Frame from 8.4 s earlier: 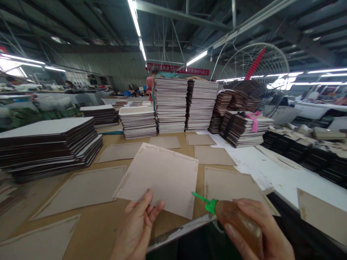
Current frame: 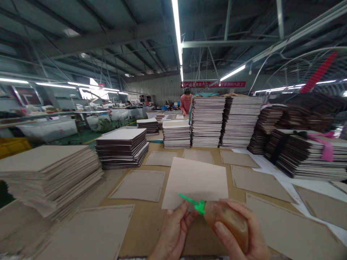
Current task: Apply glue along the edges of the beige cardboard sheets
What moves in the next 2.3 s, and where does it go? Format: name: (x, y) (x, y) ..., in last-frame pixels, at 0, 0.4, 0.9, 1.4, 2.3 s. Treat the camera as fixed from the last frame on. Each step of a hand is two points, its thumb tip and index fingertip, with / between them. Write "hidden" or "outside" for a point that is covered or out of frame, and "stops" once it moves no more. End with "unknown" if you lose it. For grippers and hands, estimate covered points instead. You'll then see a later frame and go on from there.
glue bottle with green nozzle: (225, 220) (204, 214) (197, 219) (206, 207) (204, 207)
left hand: (187, 202)/(186, 197) (190, 207)/(193, 205) (192, 208)/(195, 205) (190, 205)/(193, 197) (191, 207)/(191, 195)
right hand: (223, 221)/(229, 207) (203, 217)/(206, 203) (197, 225)/(198, 208) (204, 213)/(208, 200) (202, 210)/(204, 195)

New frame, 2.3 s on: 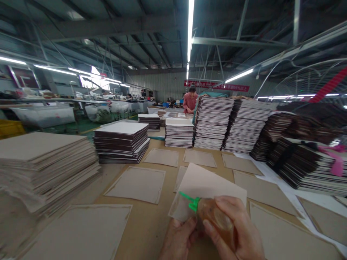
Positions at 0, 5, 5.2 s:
glue bottle with green nozzle: (215, 219) (307, 245) (303, 241)
beige cardboard sheet: (209, 194) hidden (203, 200)
right hand: (212, 222)/(216, 205) (298, 239)/(303, 227) (297, 238)/(303, 226)

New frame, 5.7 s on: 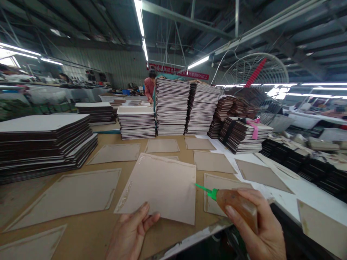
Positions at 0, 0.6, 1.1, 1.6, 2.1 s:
glue bottle with green nozzle: (236, 206) (230, 223) (231, 238) (236, 223) (229, 220)
right hand: (234, 208)/(239, 196) (229, 231)/(230, 215) (226, 240)/(226, 222) (233, 227)/(236, 211) (228, 226)/(230, 210)

